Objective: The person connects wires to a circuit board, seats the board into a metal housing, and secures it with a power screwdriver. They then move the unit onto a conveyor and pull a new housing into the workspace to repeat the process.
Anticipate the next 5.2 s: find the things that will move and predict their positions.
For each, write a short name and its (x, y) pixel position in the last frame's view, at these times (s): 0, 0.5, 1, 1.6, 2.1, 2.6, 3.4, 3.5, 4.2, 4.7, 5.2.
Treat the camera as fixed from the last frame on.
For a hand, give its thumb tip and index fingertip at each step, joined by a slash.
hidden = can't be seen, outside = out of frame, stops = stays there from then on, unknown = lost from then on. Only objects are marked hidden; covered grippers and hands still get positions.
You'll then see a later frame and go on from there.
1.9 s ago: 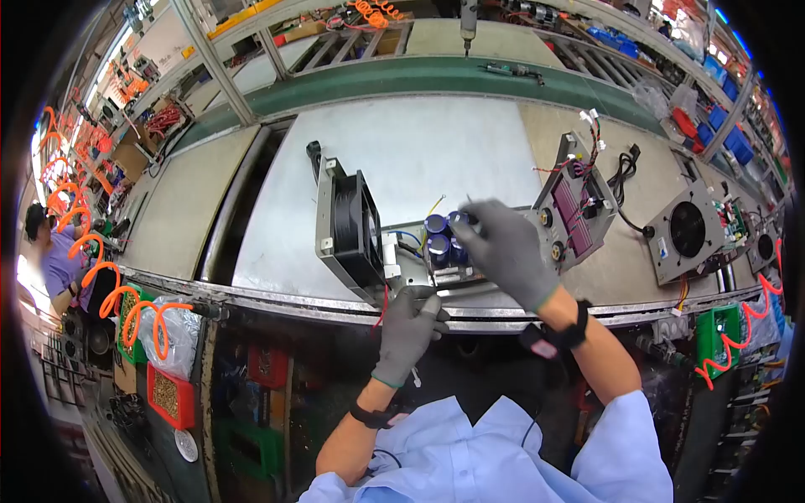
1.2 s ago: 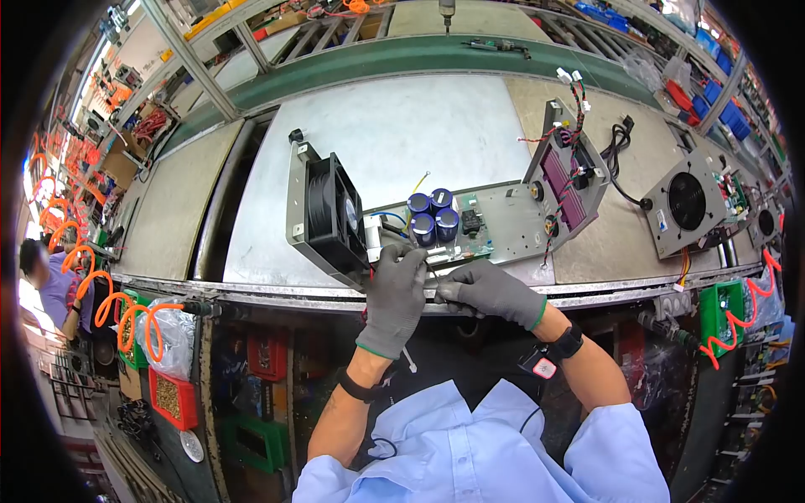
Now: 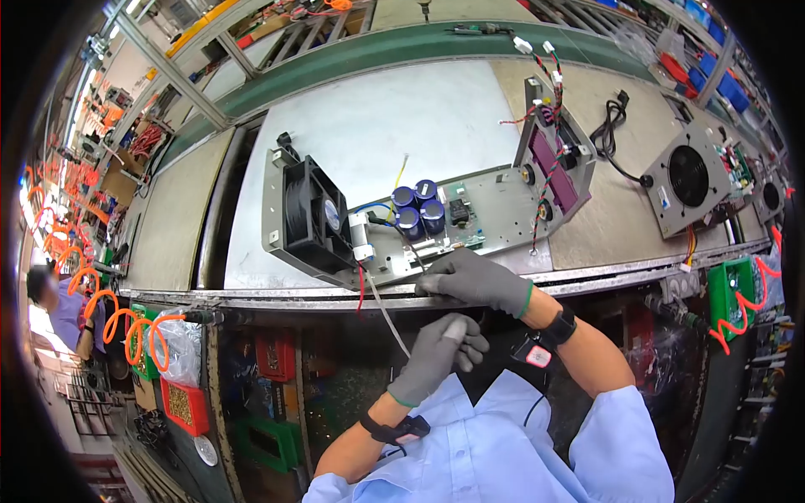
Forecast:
thin yellow wire: (401, 172) (401, 172) (401, 172) (401, 172) (401, 172) (401, 172) (394, 193) (386, 196) (398, 207) (397, 198) (395, 188)
thin black wire: (413, 250) (413, 252) (414, 265) (415, 231) (408, 232) (409, 234) hidden hidden hidden hidden hidden
left hand: (460, 320)/(474, 327) (400, 244)/(402, 222) (403, 257)/(404, 243) (406, 256)/(403, 242) (404, 259)/(402, 243) (404, 261)/(402, 246) (405, 256)/(392, 234) (400, 251)/(393, 238) (410, 261)/(401, 245) (394, 320)/(394, 300) (369, 309)/(362, 301)
right hand: (424, 283)/(430, 294) (421, 260)/(418, 282) (421, 289)/(437, 305) (434, 240)/(437, 238) (433, 243)/(438, 239) (434, 250)/(441, 243) (390, 182)/(392, 178) (384, 184)/(382, 183) (401, 177)/(402, 174) (383, 231)/(388, 215) (386, 227)/(384, 216)

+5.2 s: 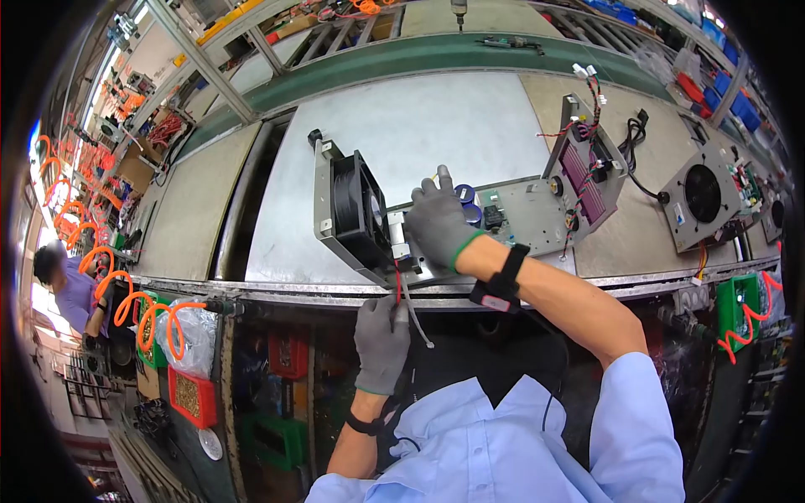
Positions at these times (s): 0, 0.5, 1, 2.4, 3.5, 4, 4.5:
red wire: (399, 284) (399, 284) (399, 284) (399, 284) (397, 284) (452, 289) (465, 229)
white wire: (413, 314) (429, 310) (478, 313) (438, 204) stops
left hand: (402, 308)/(395, 299) (412, 310)/(408, 303) (451, 280)/(458, 298) (434, 238)/(421, 205) (400, 309)/(389, 318) (439, 264)/(439, 270) (435, 231)/(433, 227)
right hand: (424, 228)/(421, 217) (422, 350)/(430, 348) (480, 376)/(481, 383) (494, 251)/(481, 236) (490, 332)/(491, 319) (463, 335)/(468, 329) (516, 247)/(515, 246)

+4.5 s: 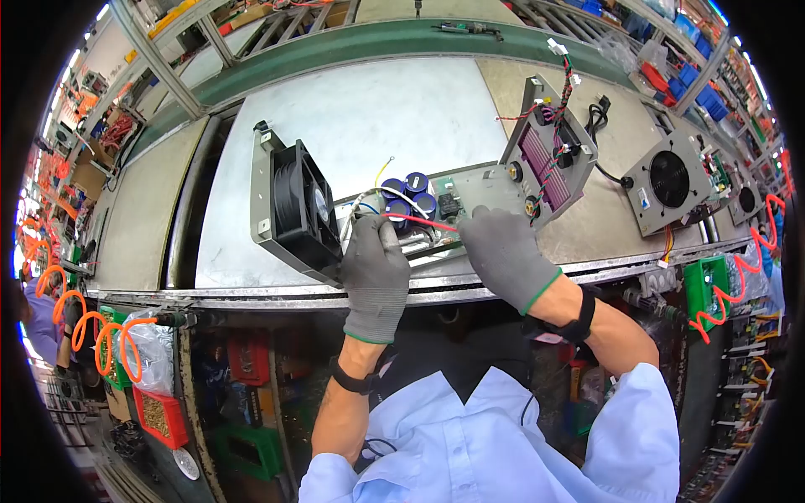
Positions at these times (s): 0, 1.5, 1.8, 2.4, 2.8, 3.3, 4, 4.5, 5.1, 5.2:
thick black cable: hidden hidden hidden hidden hidden hidden hidden (722, 180) (523, 121) (524, 123)
red wire: (419, 220) (421, 199) (423, 202) (404, 209) stops
left hand: (387, 224)/(384, 221) (394, 229)/(390, 206) (397, 236)/(391, 203) (394, 277)/(387, 256) (392, 276)/(389, 261) (415, 277)/(415, 261) (418, 276)/(406, 274) (409, 261)/(396, 258) (421, 266)/(410, 263) (421, 267)/(409, 263)
right hand: (475, 238)/(473, 237) (456, 207)/(463, 205) (465, 218)/(468, 203) (601, 387)/(600, 386) (615, 363)/(612, 379) (630, 370)/(624, 368) (721, 353)/(733, 341) unknown

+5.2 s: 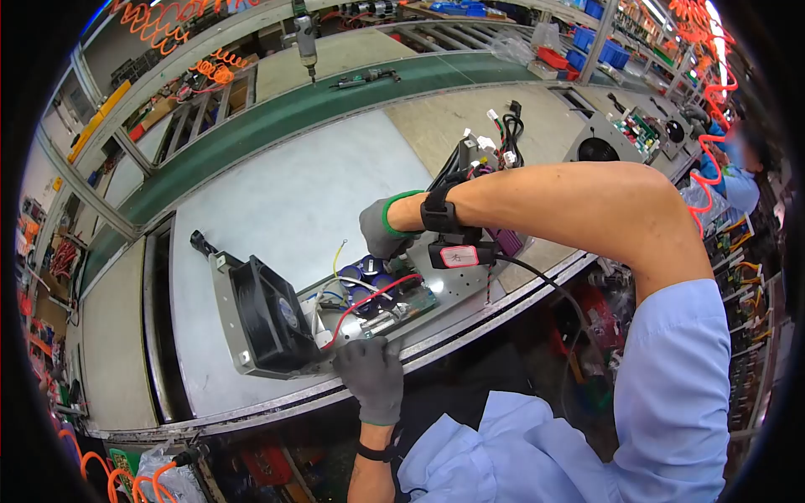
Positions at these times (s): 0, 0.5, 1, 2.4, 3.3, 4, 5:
thick black cable: (445, 169) (450, 176) (451, 179) (426, 224) (457, 235) stops
left hand: (395, 342)/(383, 343) (394, 343)/(384, 342) (393, 343)/(385, 342) (380, 348)/(361, 324) (437, 364)/(430, 339) (450, 362)/(450, 343) (447, 362)/(437, 342)
right hand: (399, 251)/(406, 249) (396, 259)/(403, 256) (382, 260)/(399, 257) (349, 314)/(343, 296) (634, 307)/(635, 299) (685, 260)/(687, 264) (726, 219)/(725, 222)

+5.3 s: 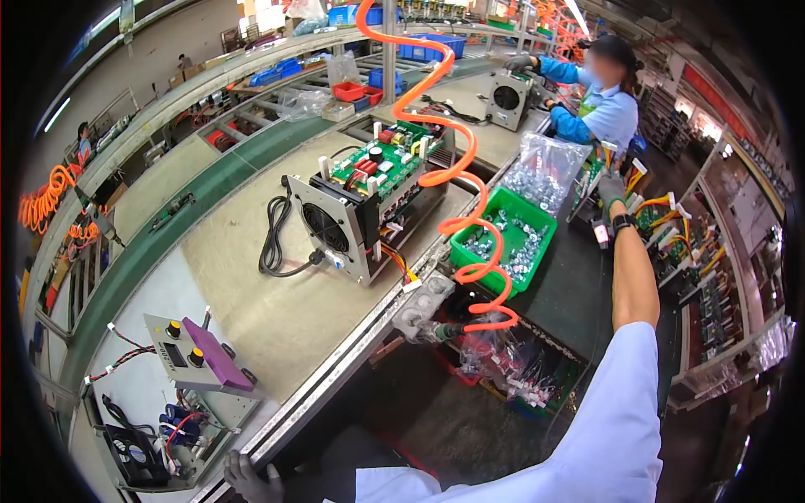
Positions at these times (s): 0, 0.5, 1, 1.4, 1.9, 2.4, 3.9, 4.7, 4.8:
green circuit board assembly with heat sinks: (591, 186) (591, 229) (601, 266) (600, 455) hidden hidden outside hidden hidden
left hand: (267, 468)/(241, 456) (268, 470)/(243, 457) (266, 476)/(244, 462) outside/(392, 473) outside unknown
right hand: (603, 164)/(604, 173) (610, 197)/(608, 204) (643, 215)/(631, 226) (703, 401)/(687, 419) outside outside outside/(220, 502) (171, 379)/(124, 339) (160, 364)/(122, 337)

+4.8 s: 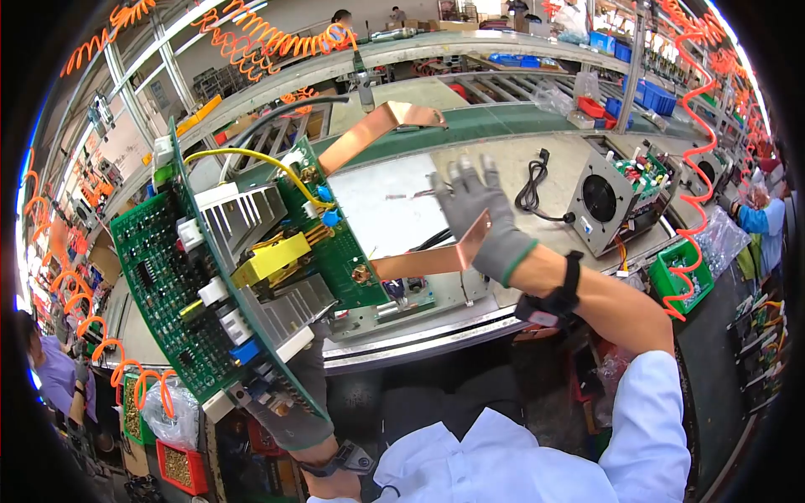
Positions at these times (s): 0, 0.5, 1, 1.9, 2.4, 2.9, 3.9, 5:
green circuit board assembly with heat sinks: (252, 270) (338, 231) (389, 233) (402, 241) (404, 239) (387, 241) (393, 244) (372, 245)
red and black wire harness with white connectors: (457, 177) (454, 155) (507, 156) (508, 171) (499, 167) (478, 174) stops
left hand: (224, 349)/(231, 306) (259, 311)/(296, 274) (319, 270)/(333, 258) (371, 254)/(377, 258) (384, 244)/(377, 264) (372, 239)/(379, 270) (385, 310)/(375, 300) (357, 340)/(337, 327)
right hand: (455, 212)/(439, 170) (456, 162)/(458, 177) (491, 155)/(479, 154) (503, 157)/(493, 154) (493, 157)/(481, 156) (384, 238)/(385, 209) (394, 243)/(391, 215) (394, 240)/(382, 215)

